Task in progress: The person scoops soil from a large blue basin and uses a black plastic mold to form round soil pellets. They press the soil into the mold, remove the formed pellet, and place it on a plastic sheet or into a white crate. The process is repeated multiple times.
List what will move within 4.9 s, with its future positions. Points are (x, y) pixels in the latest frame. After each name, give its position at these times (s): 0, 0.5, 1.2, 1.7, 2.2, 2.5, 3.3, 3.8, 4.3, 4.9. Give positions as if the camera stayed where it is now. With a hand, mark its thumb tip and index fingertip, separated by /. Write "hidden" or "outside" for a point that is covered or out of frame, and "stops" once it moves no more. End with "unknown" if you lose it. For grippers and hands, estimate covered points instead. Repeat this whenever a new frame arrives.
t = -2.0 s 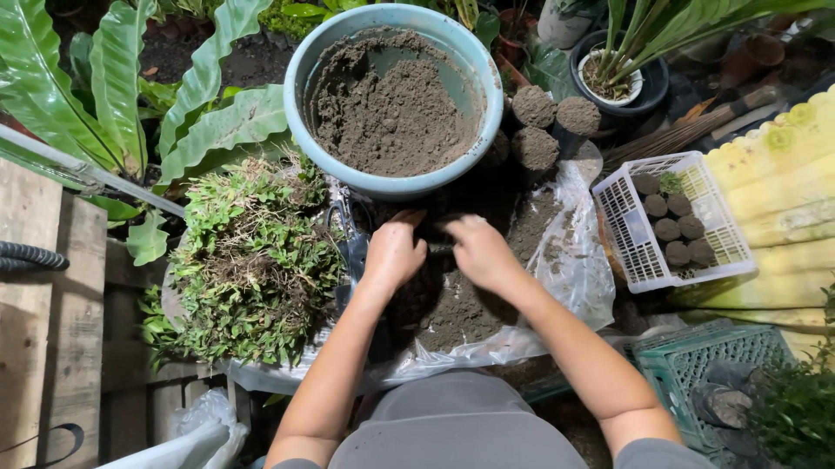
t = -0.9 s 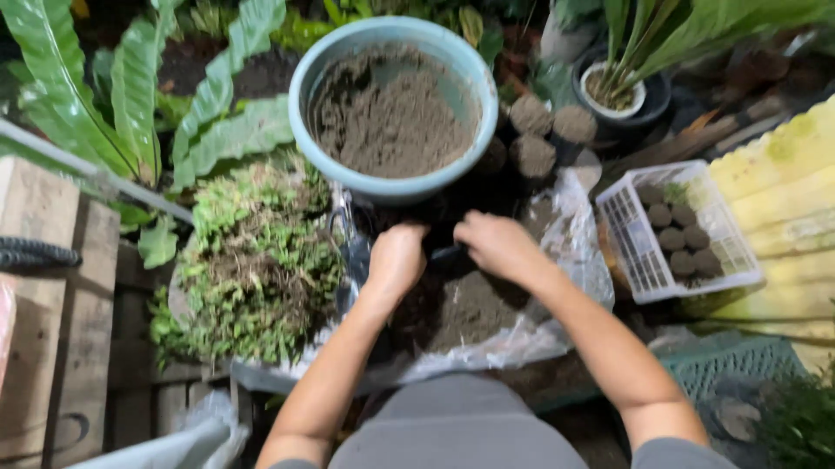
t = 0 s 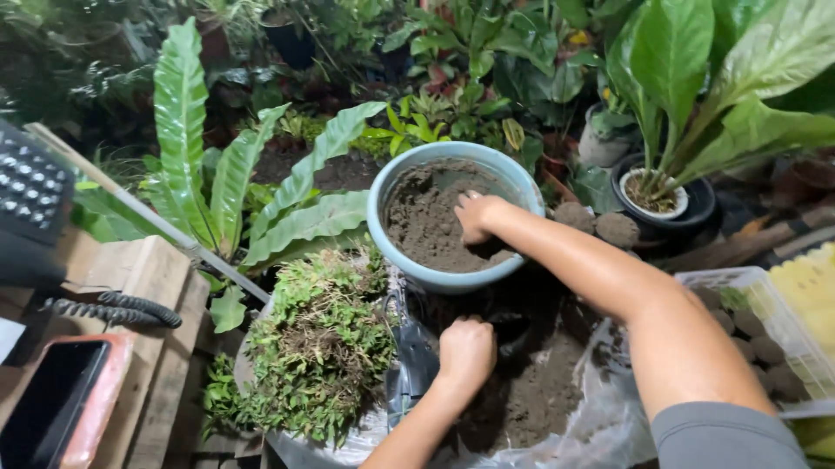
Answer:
left hand: (484, 337)/(482, 340) (485, 335)/(492, 332) (487, 338)/(488, 339) (479, 334)/(485, 332) (477, 334)/(488, 319) (490, 340)/(488, 322) (484, 340)/(487, 314) (474, 333)/(473, 306) (473, 348)/(473, 319) (465, 343)/(464, 321)
right hand: (461, 237)/(459, 212) (432, 275)/(447, 252) (444, 277)/(437, 248) (484, 197)/(475, 200) (561, 280)/(554, 287) (520, 295)/(525, 284) (507, 366)/(493, 335) (515, 366)/(510, 346) (516, 336)/(525, 326) (628, 308)/(635, 288)

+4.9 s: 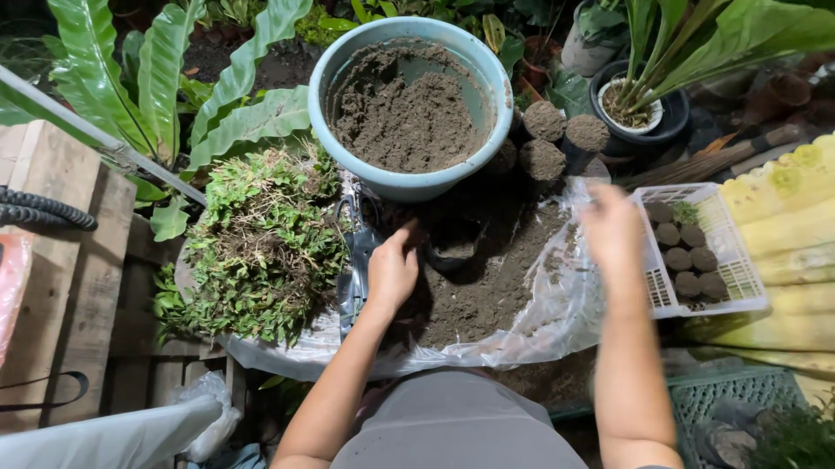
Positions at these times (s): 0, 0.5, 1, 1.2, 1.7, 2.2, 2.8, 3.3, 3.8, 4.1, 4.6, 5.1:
small black plastic seedling bag (mold): (450, 244) (440, 252) (451, 253) (452, 253) (457, 252) (460, 251) (456, 251) (464, 237) (468, 242) (466, 238) (463, 250) (479, 238)
left hand: (416, 246)/(417, 225) (420, 248)/(416, 228) (420, 232)/(461, 231) (424, 235)/(463, 229) (417, 234)/(464, 228) (439, 234)/(477, 234) (431, 241)/(470, 231) (423, 229)/(471, 219) (438, 226)/(478, 219) (435, 220)/(472, 213) (421, 226)/(464, 216) (442, 217)/(493, 224)
right hand: (582, 209)/(592, 190) (453, 259)/(457, 251) (463, 253)/(473, 236) (467, 248)/(476, 241) (460, 263)/(468, 244) (479, 257)/(481, 244) (472, 251)/(474, 240) (481, 235)/(488, 225) (482, 244)/(485, 236) (480, 244)/(486, 236) (474, 251)/(474, 237) (500, 255)/(501, 237)

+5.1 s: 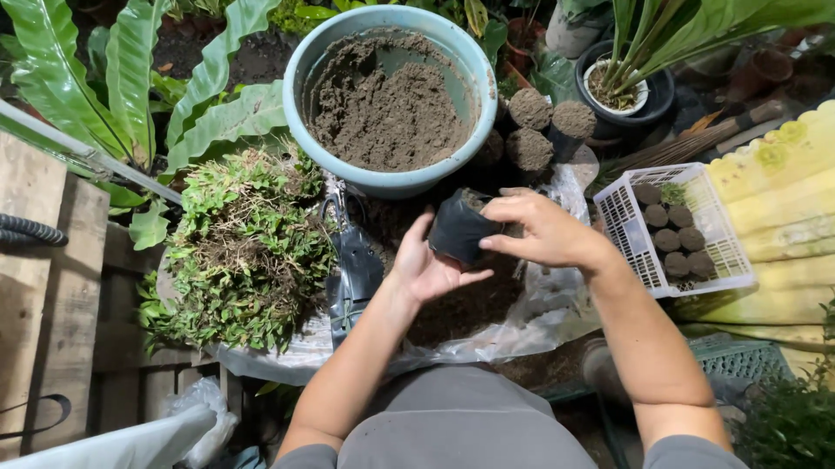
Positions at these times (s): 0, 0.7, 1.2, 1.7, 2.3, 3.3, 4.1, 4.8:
small black plastic seedling bag (mold): (462, 228) (454, 240) (448, 250) (448, 249) (447, 253) (445, 252) (437, 247) (447, 252)
left hand: (424, 210)/(476, 214) (428, 216)/(463, 214) (408, 223)/(403, 213) (427, 246)/(419, 216) (424, 238)/(421, 212) (427, 241)/(419, 216) (422, 239)/(421, 213) (423, 250)/(417, 224)
right hand: (483, 244)/(484, 227) (460, 245)/(466, 231) (467, 230)/(483, 225) (463, 242)/(474, 240) (463, 244)/(475, 245) (469, 244)/(453, 237) (456, 265)/(444, 261) (466, 240)/(460, 237)

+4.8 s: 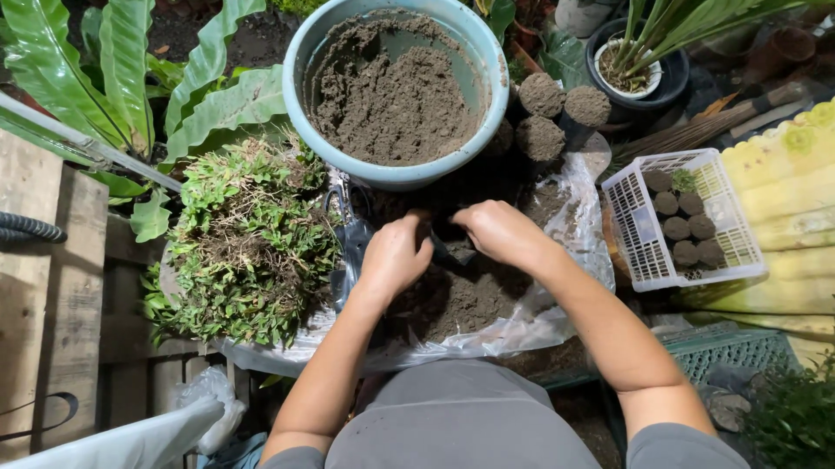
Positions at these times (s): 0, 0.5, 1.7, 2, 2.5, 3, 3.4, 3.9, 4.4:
small black plastic seedling bag (mold): (451, 241) (459, 234) (463, 231) (463, 227) (460, 238) (455, 235) (452, 238) (443, 240) (453, 236)
left hand: (427, 239)/(421, 212) (418, 326)/(420, 259) (455, 237)/(458, 212) (437, 227)/(453, 198) (434, 246)/(439, 240) (435, 241)/(432, 239) (357, 217)/(350, 204) (415, 238)/(409, 233) (442, 255)/(441, 249)
right hand: (471, 229)/(466, 226) (488, 317)/(494, 251) (472, 244)/(468, 209) (470, 231)/(463, 204) (461, 217)/(460, 207) (463, 253)/(467, 232) (465, 240)/(466, 218) (447, 232)/(448, 225) (451, 217)/(467, 219)

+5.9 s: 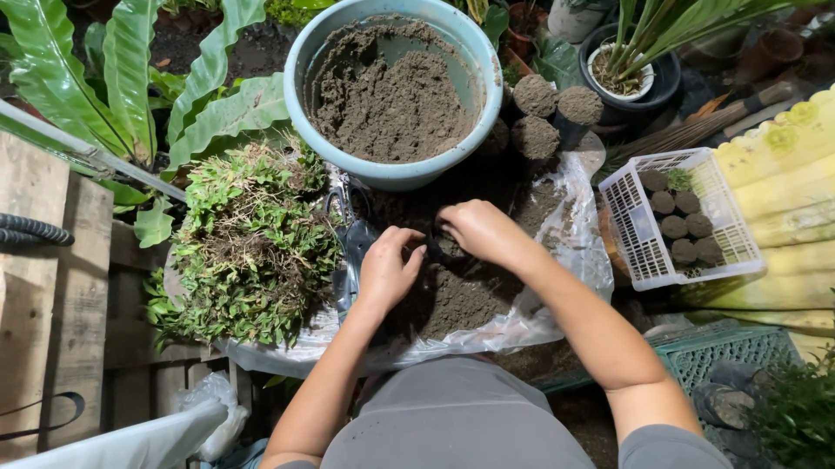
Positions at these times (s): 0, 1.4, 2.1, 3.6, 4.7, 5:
small black plastic seedling bag (mold): (446, 245) (459, 235) (457, 230) (464, 233) (469, 236) (473, 229)
left hand: (423, 248)/(420, 238) (433, 268)/(419, 221) (434, 252)/(428, 208) (456, 267)/(439, 197) (447, 256)/(432, 205) (454, 255)/(442, 211)
right hand: (446, 231)/(449, 225) (485, 238)/(472, 203) (457, 260)/(480, 215) (468, 258)/(472, 210) (481, 260)/(500, 214) (466, 258)/(485, 214)

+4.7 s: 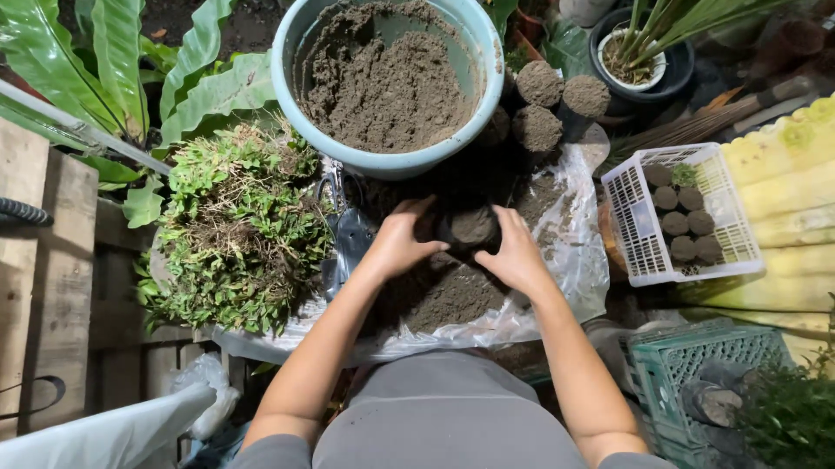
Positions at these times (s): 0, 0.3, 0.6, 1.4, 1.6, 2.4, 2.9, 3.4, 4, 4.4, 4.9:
left hand: (443, 247)/(429, 194) (450, 247)/(439, 201) (439, 260)/(429, 219) (369, 74)/(361, 62) (364, 68)/(357, 59) (361, 63)/(356, 53) (343, 50)/(342, 34) (435, 216)/(441, 203) (460, 233)/(455, 205) (460, 229)/(461, 207) (438, 226)/(458, 209)
right hand: (479, 252)/(499, 205) (463, 250)/(484, 204) (464, 257)/(482, 212) (385, 104)/(392, 100) (387, 111)/(382, 100) (375, 152)/(381, 153) (352, 63)/(349, 80) (538, 119)/(517, 125) (488, 180)/(483, 174) (477, 217)/(468, 203) (478, 212)/(466, 199)

